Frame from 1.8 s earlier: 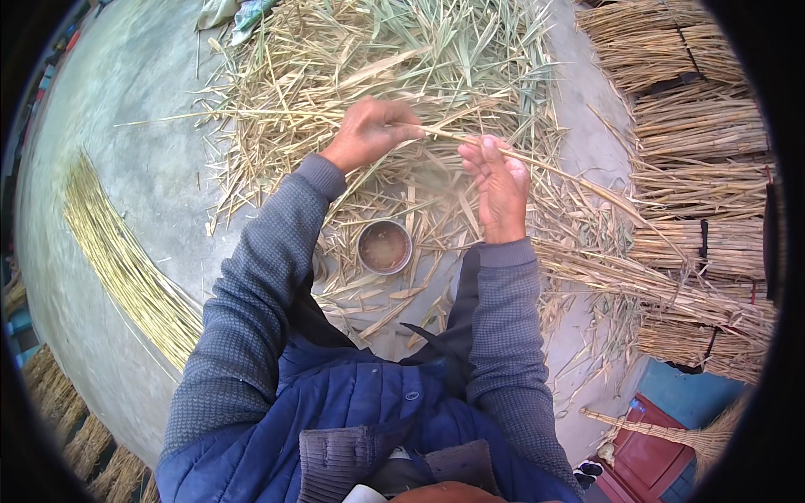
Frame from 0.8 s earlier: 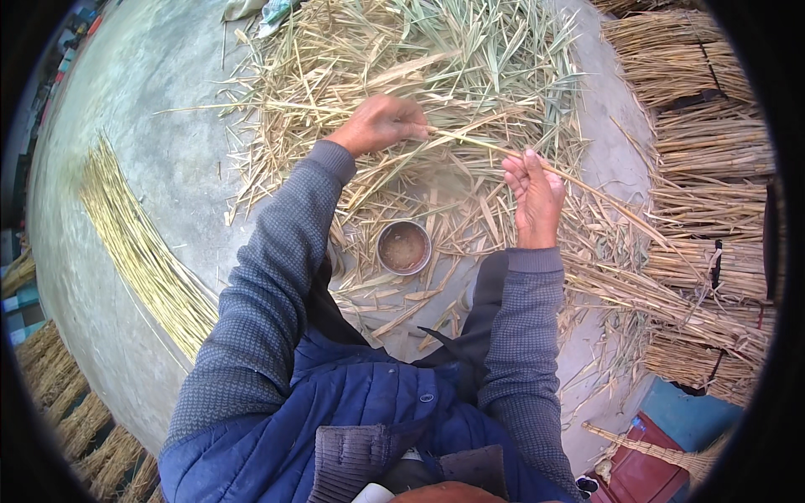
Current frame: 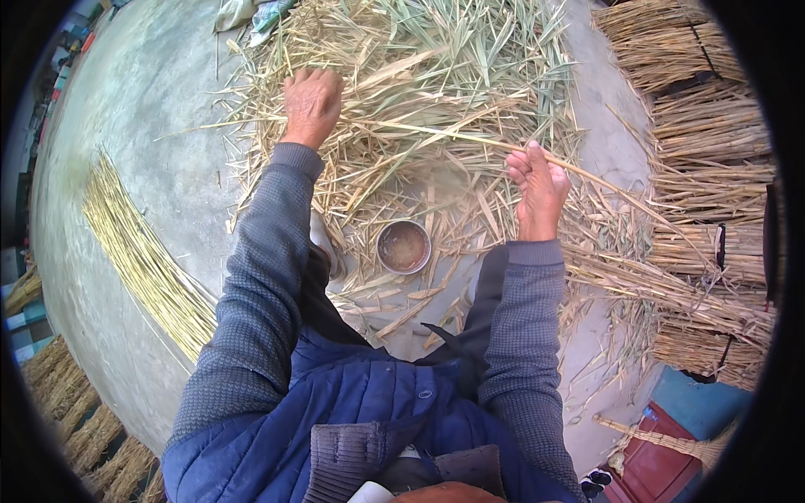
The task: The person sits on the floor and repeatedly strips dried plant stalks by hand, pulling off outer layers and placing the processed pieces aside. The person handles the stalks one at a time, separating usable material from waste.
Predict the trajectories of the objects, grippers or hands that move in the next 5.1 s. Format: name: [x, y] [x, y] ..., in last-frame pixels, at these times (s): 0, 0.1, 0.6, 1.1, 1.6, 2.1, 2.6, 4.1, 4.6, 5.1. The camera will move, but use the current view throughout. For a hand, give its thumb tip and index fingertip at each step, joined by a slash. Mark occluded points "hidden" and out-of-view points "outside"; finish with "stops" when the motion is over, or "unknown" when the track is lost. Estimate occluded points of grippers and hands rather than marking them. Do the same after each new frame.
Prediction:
long thin dried stalk: [450, 133] [449, 131] [446, 128] [455, 130] [458, 119] [431, 123] [446, 130] [441, 136] [446, 167] [409, 144]
left hand: [348, 84]/[337, 83] [371, 94]/[362, 88] [388, 115]/[383, 112] [449, 139]/[445, 125] [371, 104]/[365, 111] [344, 108]/[339, 103] [432, 127]/[423, 120] [430, 133]/[421, 127] [380, 148]/[374, 142] [299, 136]/[290, 131]
right hand: [534, 142]/[528, 145] [538, 140]/[532, 145] [533, 139]/[527, 140] [482, 133]/[476, 134] [499, 139]/[501, 123] [495, 144]/[484, 139] [500, 152]/[492, 144] [513, 163]/[508, 160] [617, 242]/[613, 240] [629, 263]/[623, 261]

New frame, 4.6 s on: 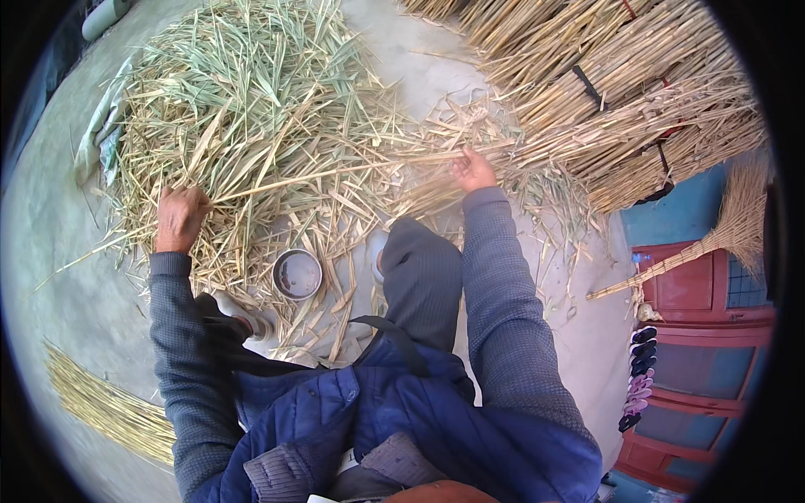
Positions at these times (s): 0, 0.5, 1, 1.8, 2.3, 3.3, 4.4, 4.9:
long thin dried stalk: [264, 189] [227, 191] [200, 221] [203, 202] [226, 181] [231, 168] [242, 173] [236, 170]
left hand: [209, 206]/[200, 205] [152, 233]/[144, 232] [64, 320]/[59, 321] [179, 238]/[169, 237] [233, 190]/[223, 184] [204, 191]/[200, 189] [207, 163]/[205, 164] [222, 173]/[215, 164]
right hand: [464, 146]/[461, 147] [489, 154]/[484, 156] [398, 136]/[392, 136] [263, 139]/[262, 134] [245, 156]/[249, 163] [294, 122]/[297, 121] [267, 147]/[267, 147] [257, 147]/[262, 150]

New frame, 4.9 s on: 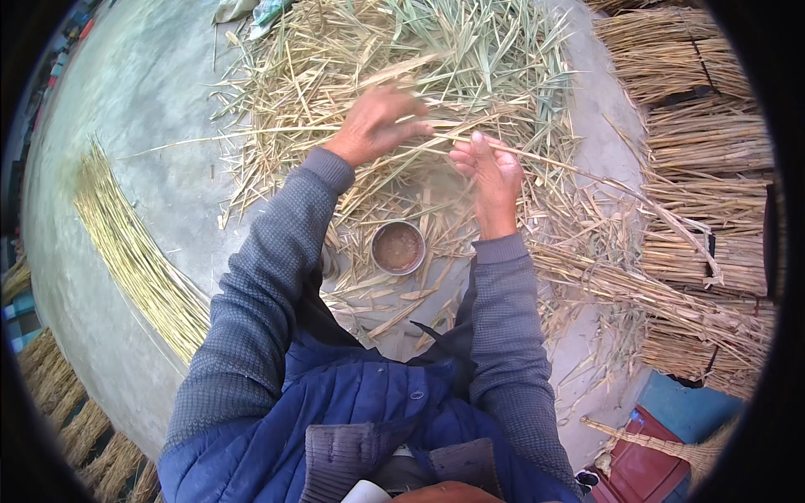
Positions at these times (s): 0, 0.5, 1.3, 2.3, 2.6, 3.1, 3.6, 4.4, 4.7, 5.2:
long thin dried stalk: [438, 136] [442, 138] [432, 134] [429, 135] [425, 136] [418, 131] [417, 132] [395, 122] [373, 123] [362, 131]
left hand: [426, 131]/[421, 115] [446, 148]/[440, 139] [430, 143]/[424, 130] [432, 127]/[427, 124] [361, 93]/[350, 87] [407, 132]/[401, 128] [450, 136]/[444, 130] [432, 132]/[422, 124] [397, 131]/[386, 124] [436, 111]/[431, 108]
right hand: [478, 135]/[474, 136] [489, 137]/[480, 139] [480, 136]/[475, 134] [494, 141]/[487, 141] [497, 142]/[488, 145] [508, 140]/[502, 137] [494, 142]/[486, 142] [488, 143]/[484, 137] [513, 142]/[505, 146] [498, 144]/[485, 145]

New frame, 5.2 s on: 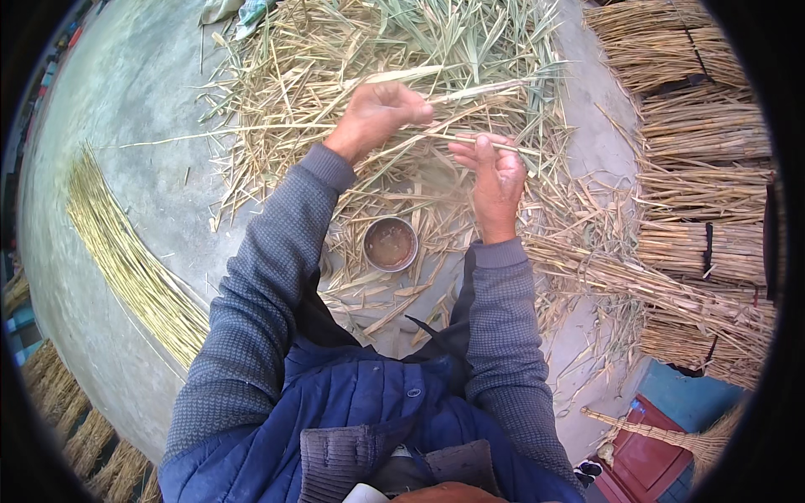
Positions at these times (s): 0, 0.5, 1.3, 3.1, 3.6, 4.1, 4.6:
long thin dried stalk: [346, 128] [338, 128] [342, 129] [171, 246] hidden hidden hidden
left hand: [421, 104]/[417, 102] [438, 144]/[431, 130] [450, 147]/[443, 136] [221, 254]/[212, 251] [208, 384]/[207, 377] [209, 273]/[208, 263] [210, 229]/[207, 216]
right hand: [486, 136]/[473, 138] [479, 134]/[471, 135] [488, 146]/[489, 142] [537, 147]/[528, 141] [573, 263]/[570, 256] [563, 283]/[578, 281] [574, 299]/[575, 302]

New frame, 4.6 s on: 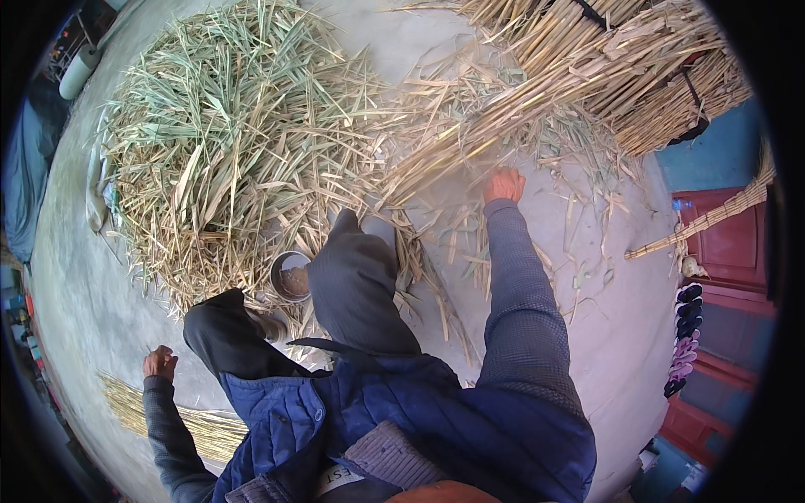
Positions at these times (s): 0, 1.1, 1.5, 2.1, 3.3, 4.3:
bundle of unpeeled leafy stalks: [535, 98] [548, 94] [550, 93] [547, 103] [513, 134] [537, 125]
left hand: [174, 360]/[167, 354] [429, 167]/[434, 162] [429, 158]/[437, 153] [456, 196]/[437, 189] [399, 228]/[385, 219] [431, 167]/[425, 171]
right hand: [490, 178]/[494, 179] [477, 186]/[484, 180] [483, 167]/[486, 161] [460, 187]/[459, 182] [463, 179]/[467, 177] [489, 212]/[474, 213]

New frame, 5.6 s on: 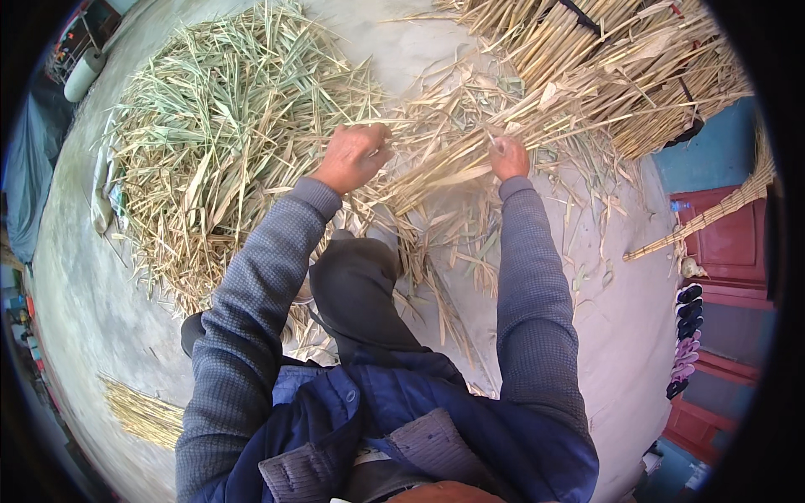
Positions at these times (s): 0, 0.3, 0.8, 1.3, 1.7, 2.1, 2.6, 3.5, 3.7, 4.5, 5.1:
gray twisted twine: [493, 138] [612, 43] [763, 213] [619, 414] [605, 422] [593, 414] [522, 340] [522, 340] [522, 340] hidden hidden
long dried stalk with curled leaf: hidden hidden hidden hidden hidden hidden hidden [583, 150] [573, 100] [205, 155] [244, 158]
left hand: [391, 154]/[383, 140] [395, 173]/[395, 157] [372, 195]/[366, 188] [361, 206]/[354, 196] [315, 205]/[309, 196] [288, 195]/[281, 189] [262, 220]/[256, 212] [248, 255]/[243, 249] [241, 244]/[234, 237] [179, 236]/[176, 230] [174, 238]/[169, 251]
right hand: [490, 146]/[494, 143] [614, 58]/[606, 53] unknown

